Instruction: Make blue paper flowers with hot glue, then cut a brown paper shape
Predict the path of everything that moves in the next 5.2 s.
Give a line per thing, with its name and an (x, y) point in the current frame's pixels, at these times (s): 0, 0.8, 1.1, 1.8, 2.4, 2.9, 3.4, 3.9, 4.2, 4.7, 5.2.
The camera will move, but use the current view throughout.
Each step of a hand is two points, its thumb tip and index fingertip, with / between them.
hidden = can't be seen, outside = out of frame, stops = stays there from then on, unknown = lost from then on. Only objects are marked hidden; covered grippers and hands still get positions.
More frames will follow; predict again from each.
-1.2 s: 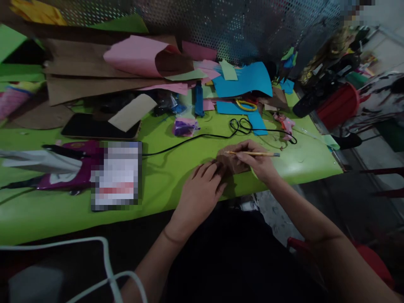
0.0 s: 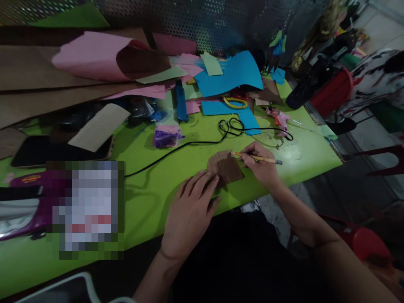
yellow wooden pencil: (256, 158) (258, 157) (248, 167) (245, 165) (248, 166) (239, 169) (263, 163) (247, 173) (240, 173) (265, 163) (248, 175)
left hand: (217, 195)/(218, 177) (240, 197)/(236, 175) (241, 197)/(238, 174) (240, 199)/(237, 175) (239, 198)/(236, 174) (239, 199)/(234, 176) (239, 199)/(235, 175) (239, 199)/(236, 176) (238, 201)/(234, 178) (237, 201)/(234, 178) (234, 207)/(233, 183)
right hand: (242, 154)/(244, 156) (243, 153)/(246, 154) (233, 164)/(234, 165) (231, 163)/(232, 166) (232, 165)/(234, 166) (224, 170)/(226, 173) (246, 160)/(248, 162) (232, 174)/(235, 174) (224, 175)/(227, 175) (249, 161)/(252, 163) (231, 176)/(235, 176)

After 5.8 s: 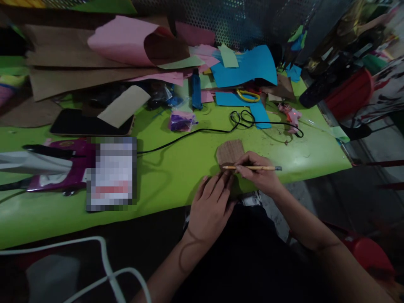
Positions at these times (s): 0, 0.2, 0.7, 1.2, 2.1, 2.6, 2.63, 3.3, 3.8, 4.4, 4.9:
yellow wooden pencil: (252, 167) (265, 162) (267, 169) (264, 172) (254, 179) (279, 170) (281, 169) (259, 182) (273, 177) (274, 177) (266, 180)
left hand: (232, 196)/(233, 176) (234, 196)/(234, 177) (233, 196)/(235, 175) (225, 165)/(235, 158) (221, 165)/(232, 153) (222, 163)/(232, 153) (222, 163)/(232, 153) (223, 161)/(237, 156) stops
right hand: (235, 167)/(238, 169) (250, 159)/(252, 161) (252, 165)/(251, 161) (246, 167)/(245, 162) (237, 177)/(237, 178) (265, 163)/(266, 165) (267, 163)/(267, 164) (242, 178)/(243, 178) (259, 170)/(259, 172) (260, 172)/(259, 174) (251, 176)/(251, 178)

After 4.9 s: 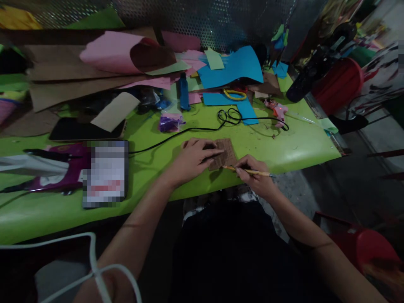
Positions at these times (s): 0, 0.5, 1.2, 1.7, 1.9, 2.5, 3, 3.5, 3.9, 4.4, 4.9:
yellow wooden pencil: (250, 172) (275, 161) (243, 139) (247, 136) stops
small brown paper piece: (222, 155) (221, 154) (223, 152) (226, 152) (210, 134) (213, 109) (207, 110) (212, 113) (213, 110) (220, 107) (220, 110)
left hand: (213, 159)/(224, 152) (213, 157)/(221, 148) (219, 157)/(219, 133) (221, 151)/(229, 135) (205, 127)/(213, 109) (206, 98)/(205, 102) (202, 102)/(203, 102) (209, 106)/(208, 106) (210, 112)/(207, 105) (212, 108)/(214, 119) (215, 110)/(217, 119)
right hand: (236, 169)/(237, 171) (259, 154)/(259, 155) (247, 135)/(232, 126) (237, 115)/(231, 115) (235, 93)/(228, 93) (224, 97)/(221, 87) (224, 114)/(209, 108) (211, 122)/(206, 117) (211, 120)/(208, 117) (215, 110)/(218, 112) (215, 113)/(218, 115)

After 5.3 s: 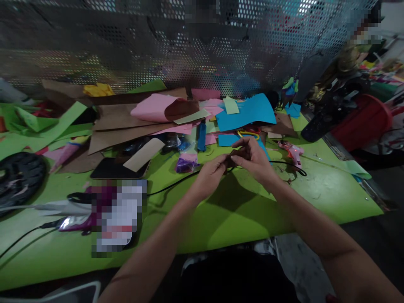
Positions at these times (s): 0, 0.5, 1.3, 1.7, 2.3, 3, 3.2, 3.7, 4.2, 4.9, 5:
left hand: (228, 162)/(234, 164) (231, 160)/(233, 160) (229, 157)/(230, 158) (229, 157)/(230, 162) (228, 156)/(233, 157) (226, 157)/(231, 163) (233, 161)/(235, 162) (224, 158)/(221, 168) (227, 157)/(222, 169) stops
right hand: (232, 157)/(236, 147) (236, 150)/(243, 150) (240, 146)/(244, 148) (240, 146)/(244, 148) (242, 146)/(244, 147) (245, 145)/(247, 146) (240, 149)/(242, 153) (237, 151)/(240, 143) (231, 155)/(235, 151) (235, 153)/(238, 153) (239, 147)/(243, 149)

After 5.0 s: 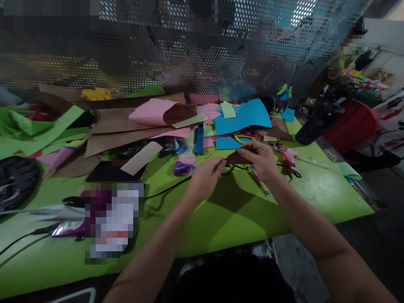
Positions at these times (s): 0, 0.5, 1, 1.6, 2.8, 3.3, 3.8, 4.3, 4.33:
small brown paper piece: (236, 157) (235, 158) (227, 169) (232, 169) (231, 170) (201, 141) (199, 142) stops
scissors with yellow and red handles: (243, 137) (243, 137) (243, 137) (243, 137) (243, 137) (243, 137) (241, 138) (259, 147) (258, 148)
left hand: (225, 162)/(220, 173) (227, 163)/(225, 164) (229, 161)/(231, 172) (232, 168)/(230, 175) (220, 163)/(228, 160) (198, 146)/(194, 149) (197, 144)/(195, 145) (193, 142)/(192, 146) (194, 142)/(192, 146)
right hand: (236, 150)/(240, 152) (236, 152)/(239, 152) (236, 165)/(230, 167) (227, 161)/(233, 160) (233, 161)/(231, 155) (266, 132)/(263, 131) (250, 137)/(245, 132) (266, 151)/(256, 138) (266, 153)/(256, 139)

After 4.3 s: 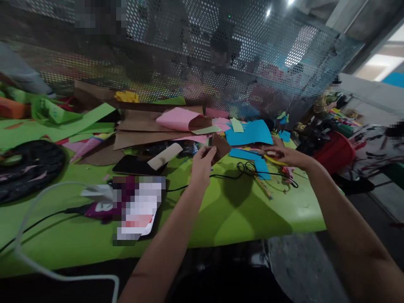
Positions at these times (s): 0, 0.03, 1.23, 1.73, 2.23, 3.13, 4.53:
small brown paper piece: (220, 146) (220, 146) (229, 153) (222, 150) (222, 150) (225, 150) (225, 153)
scissors with yellow and red handles: (268, 157) (268, 157) (248, 154) (255, 162) (254, 166) (251, 172) (254, 172)
left hand: (219, 146)/(214, 150) (219, 146)/(215, 150) (230, 152)/(227, 157) (226, 148)/(221, 155) (225, 148)/(219, 156) (228, 150)/(223, 155) (231, 150)/(225, 156)
right hand: (271, 162)/(263, 151) (271, 163)/(263, 151) (237, 154)/(245, 146) (250, 158)/(246, 155) unknown

